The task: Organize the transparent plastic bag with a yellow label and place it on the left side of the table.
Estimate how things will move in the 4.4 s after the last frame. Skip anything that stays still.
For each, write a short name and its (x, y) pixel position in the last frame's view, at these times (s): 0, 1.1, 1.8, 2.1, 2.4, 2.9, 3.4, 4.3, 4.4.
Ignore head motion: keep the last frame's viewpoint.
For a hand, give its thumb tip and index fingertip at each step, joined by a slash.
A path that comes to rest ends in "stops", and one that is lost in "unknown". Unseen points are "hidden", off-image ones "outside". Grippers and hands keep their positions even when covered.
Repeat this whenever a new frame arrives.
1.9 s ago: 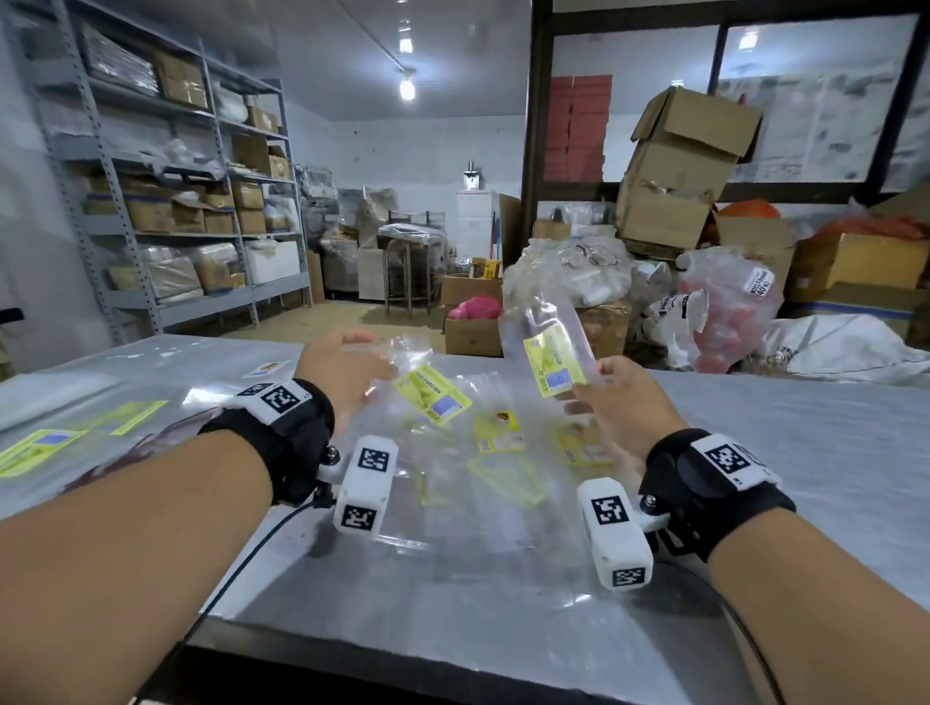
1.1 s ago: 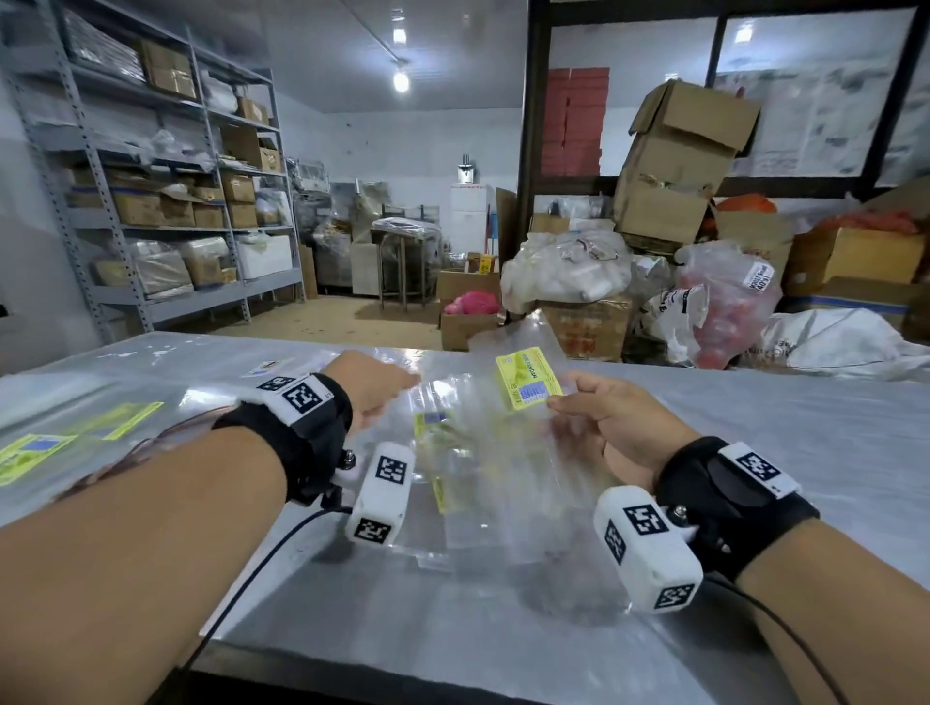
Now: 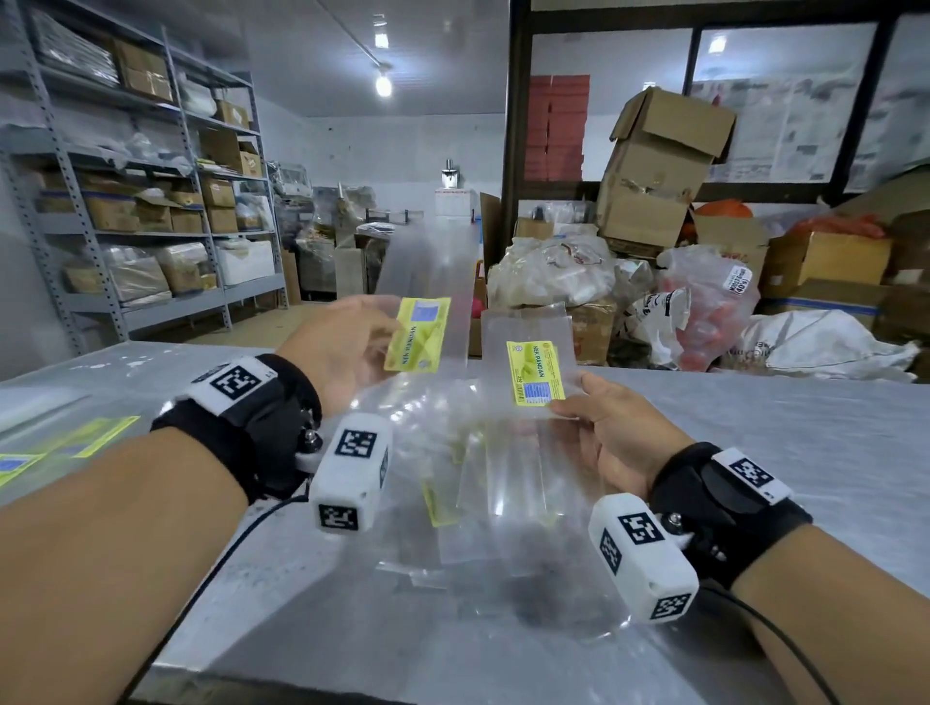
clear bag with yellow-green label: (418, 331) (151, 423) outside outside outside hidden hidden hidden hidden
clear bag with yellow-green label: (533, 400) (170, 400) hidden hidden hidden hidden hidden hidden hidden
clear bag with yellow picture label: (507, 446) (507, 446) (507, 446) (507, 446) (507, 446) (507, 446) (494, 444) (480, 389) (468, 386)
clear bag with yellow picture label: hidden hidden hidden hidden hidden hidden hidden (602, 445) (560, 449)
left hand: (392, 327)/(411, 312) (64, 452)/(108, 424) outside (71, 383)/(81, 381) (374, 359)/(377, 362) (510, 384)/(483, 372) (480, 429)/(453, 362) (469, 387)/(481, 379) (445, 383)/(455, 373)
right hand: (550, 402)/(531, 376) (193, 420)/(189, 424) (75, 433)/(86, 436) (247, 368)/(251, 372) (475, 360)/(475, 358) (537, 466)/(547, 417) (571, 389)/(567, 382) (557, 409)/(568, 365) (546, 437)/(561, 393)

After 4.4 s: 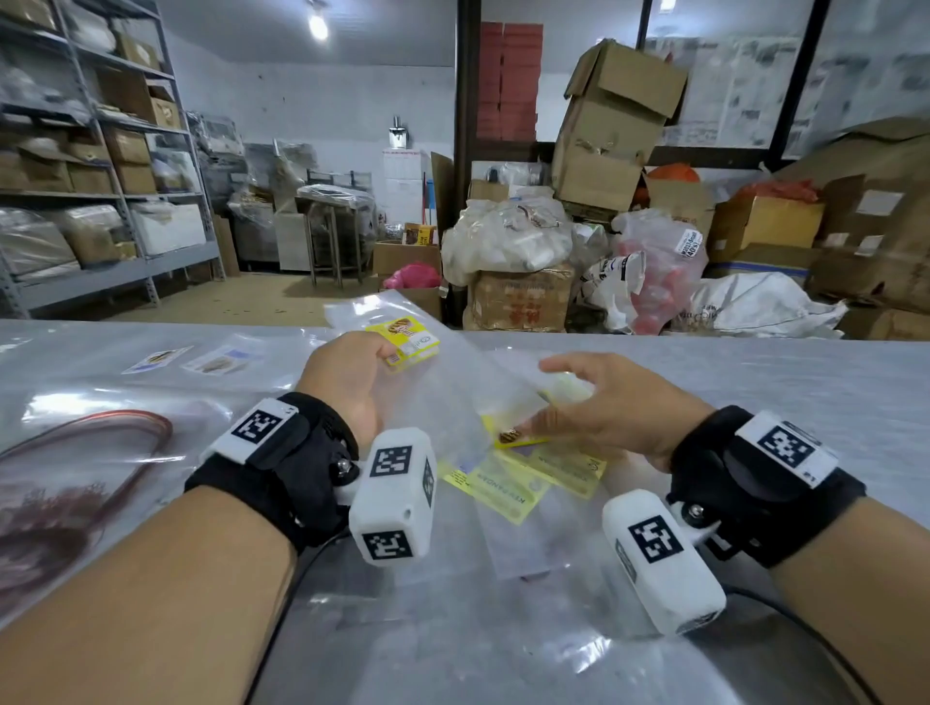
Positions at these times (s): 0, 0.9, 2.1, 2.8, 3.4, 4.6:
clear bag with yellow picture label: (421, 360) (461, 404) (447, 408) (445, 407) (447, 407) (458, 420)
clear bag with yellow picture label: (530, 429) (500, 393) hidden hidden hidden hidden
clear bag with yellow picture label: hidden hidden (573, 413) (624, 350) (644, 305) (461, 391)
left hand: (394, 358)/(406, 345) (482, 308)/(474, 350) (437, 395)/(426, 379) (422, 393)/(420, 373) (440, 391)/(431, 373) (426, 387)/(430, 374)
right hand: (515, 417)/(529, 365) (531, 346)/(521, 344) (556, 423)/(567, 395) (620, 331)/(632, 309) (691, 259)/(654, 257) (544, 420)/(573, 406)

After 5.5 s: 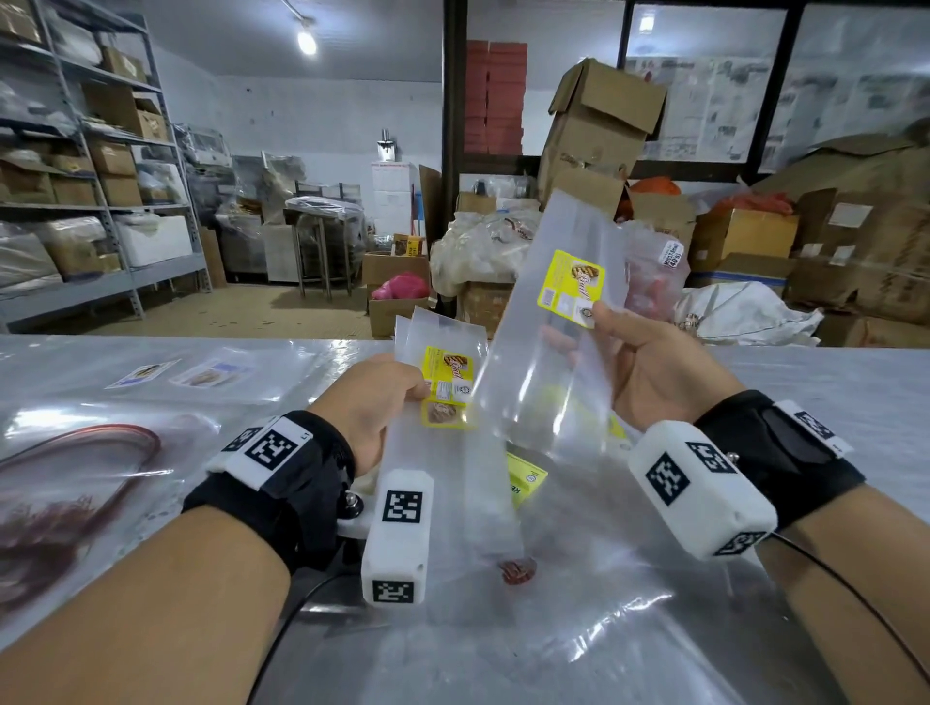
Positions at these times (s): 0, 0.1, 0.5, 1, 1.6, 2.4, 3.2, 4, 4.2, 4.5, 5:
clear bag with yellow picture label: (555, 323) (535, 334) (502, 399) (451, 328) outside outside stops
clear bag with yellow-green label: hidden hidden hidden hidden hidden hidden hidden (520, 372) (516, 391) (508, 415) (512, 414)
clear bag with yellow-green label: hidden hidden hidden hidden hidden hidden (473, 472) (473, 472) (473, 472) (448, 464) (439, 469)
left hand: (413, 397)/(427, 383) (419, 390)/(434, 389) (479, 388)/(475, 361) (407, 324)/(429, 288) outside outside (332, 391)/(306, 388) (409, 450)/(388, 404) (395, 486)/(393, 420) (390, 457)/(361, 407) (362, 422)/(344, 389)
right hand: (588, 310)/(562, 300) (569, 319)/(539, 307) (516, 377)/(507, 347) (472, 331)/(439, 306) outside outside (437, 365)/(442, 357) (505, 336)/(509, 342) (496, 351)/(503, 355) (482, 375)/(485, 369) (488, 378)/(490, 365)

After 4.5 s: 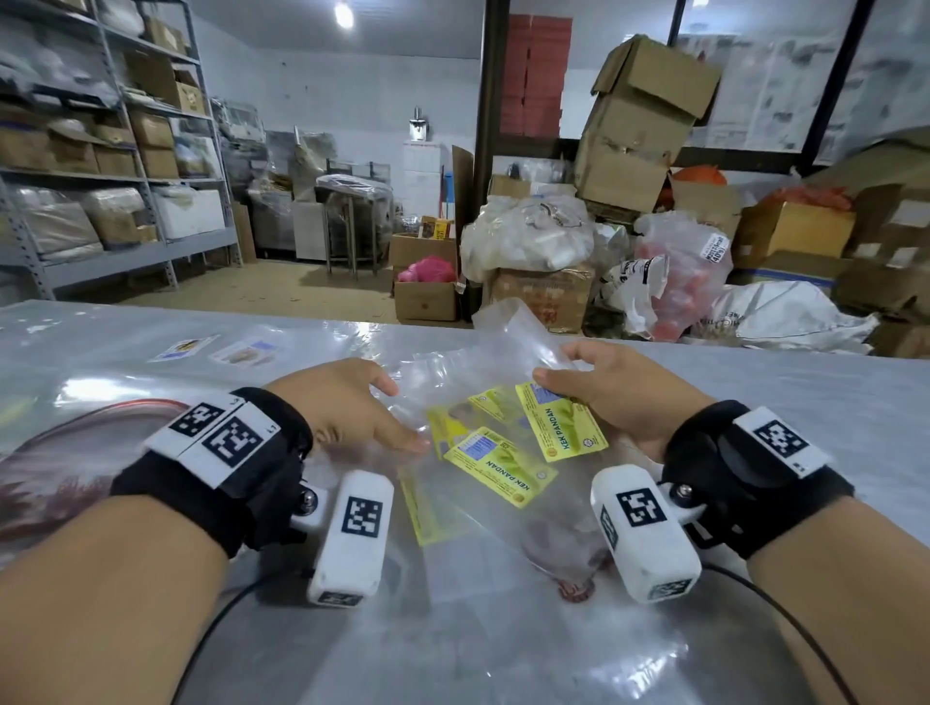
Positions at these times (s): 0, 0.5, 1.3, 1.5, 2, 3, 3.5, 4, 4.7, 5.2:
clear bag with yellow-green label: (557, 414) (562, 414) (559, 450) (560, 448) (569, 384) (445, 367) (348, 333) outside outside outside
clear bag with yellow-green label: (498, 465) (488, 470) (433, 417) (436, 428) (436, 409) (442, 331) (265, 286) outside hidden hidden
left hand: (432, 451)/(401, 396) (404, 412)/(386, 377) (376, 361)/(337, 289) (387, 355)/(378, 345) (400, 372)/(392, 348) (411, 308)/(426, 295) (246, 376)/(281, 320) outside outside (446, 369)/(401, 352)
right hand: (532, 371)/(533, 364) (538, 374)/(539, 360) (528, 440)/(534, 381) (525, 441)/(536, 376) (556, 367)/(592, 316) (494, 374)/(460, 341) (382, 362)/(348, 318) outside (63, 384)/(85, 355) (520, 365)/(523, 352)

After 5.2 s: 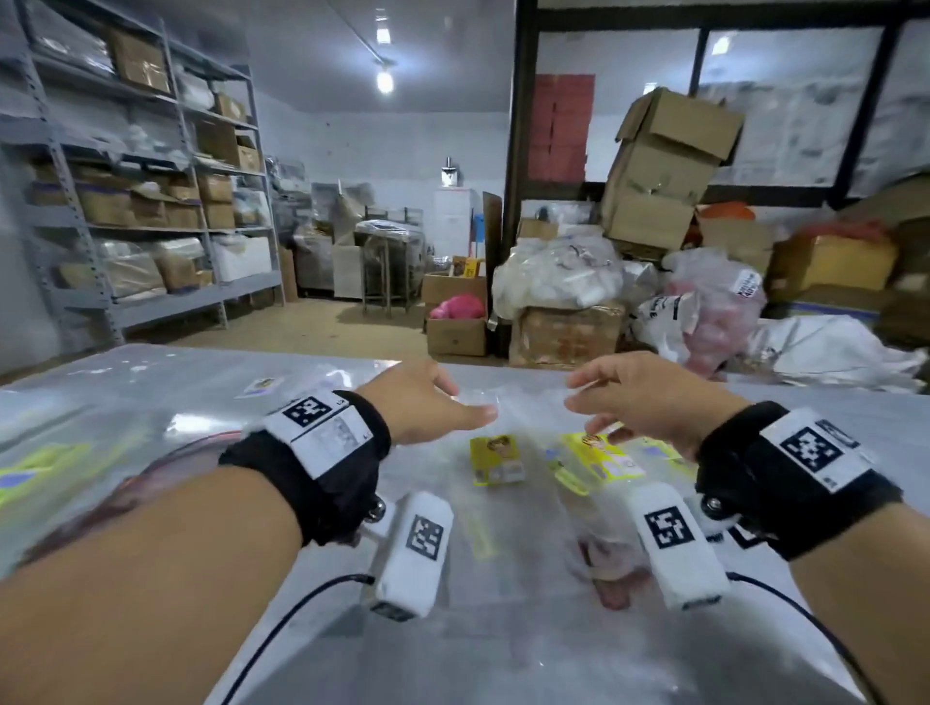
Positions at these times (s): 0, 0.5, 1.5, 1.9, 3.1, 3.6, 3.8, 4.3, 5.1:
clear bag with yellow picture label: (496, 462) (519, 456) (567, 443) (545, 457) (556, 453) hidden hidden hidden hidden
clear bag with yellow picture label: (600, 458) (605, 456) (550, 432) (528, 445) (551, 444) hidden hidden hidden hidden
clear bag with yellow picture label: hidden hidden hidden (610, 450) (616, 406) (549, 427) (538, 401) (266, 394) outside
left hand: (499, 407)/(457, 391) (477, 461)/(459, 387) (550, 405)/(541, 411) (505, 447)/(521, 429) (528, 406)/(539, 411) (514, 414)/(531, 380) (528, 384)/(528, 351) (220, 415)/(275, 357) outside
right hand: (563, 404)/(565, 392) (585, 482)/(644, 459) (589, 408)/(577, 398) (610, 463)/(632, 449) (628, 364)/(606, 366) (590, 417)/(568, 427) (573, 414)/(543, 405) (301, 398)/(303, 355) outside

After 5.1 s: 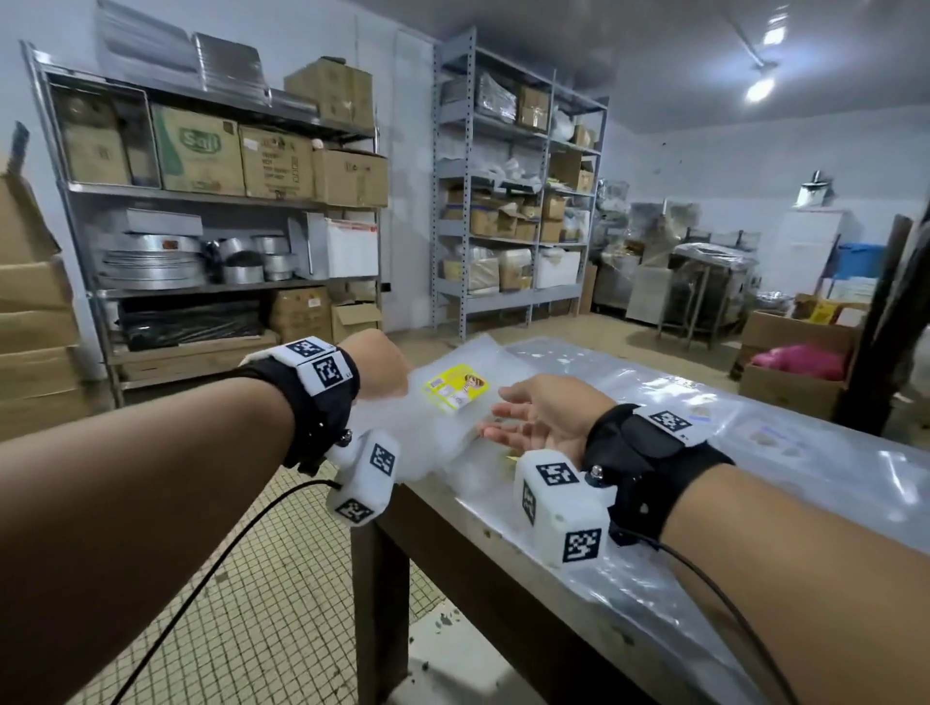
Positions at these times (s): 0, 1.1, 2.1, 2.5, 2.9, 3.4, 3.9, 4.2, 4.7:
left hand: (403, 384)/(409, 382) outside outside outside outside outside outside outside outside
right hand: (500, 405)/(494, 405) outside outside outside outside outside outside outside outside

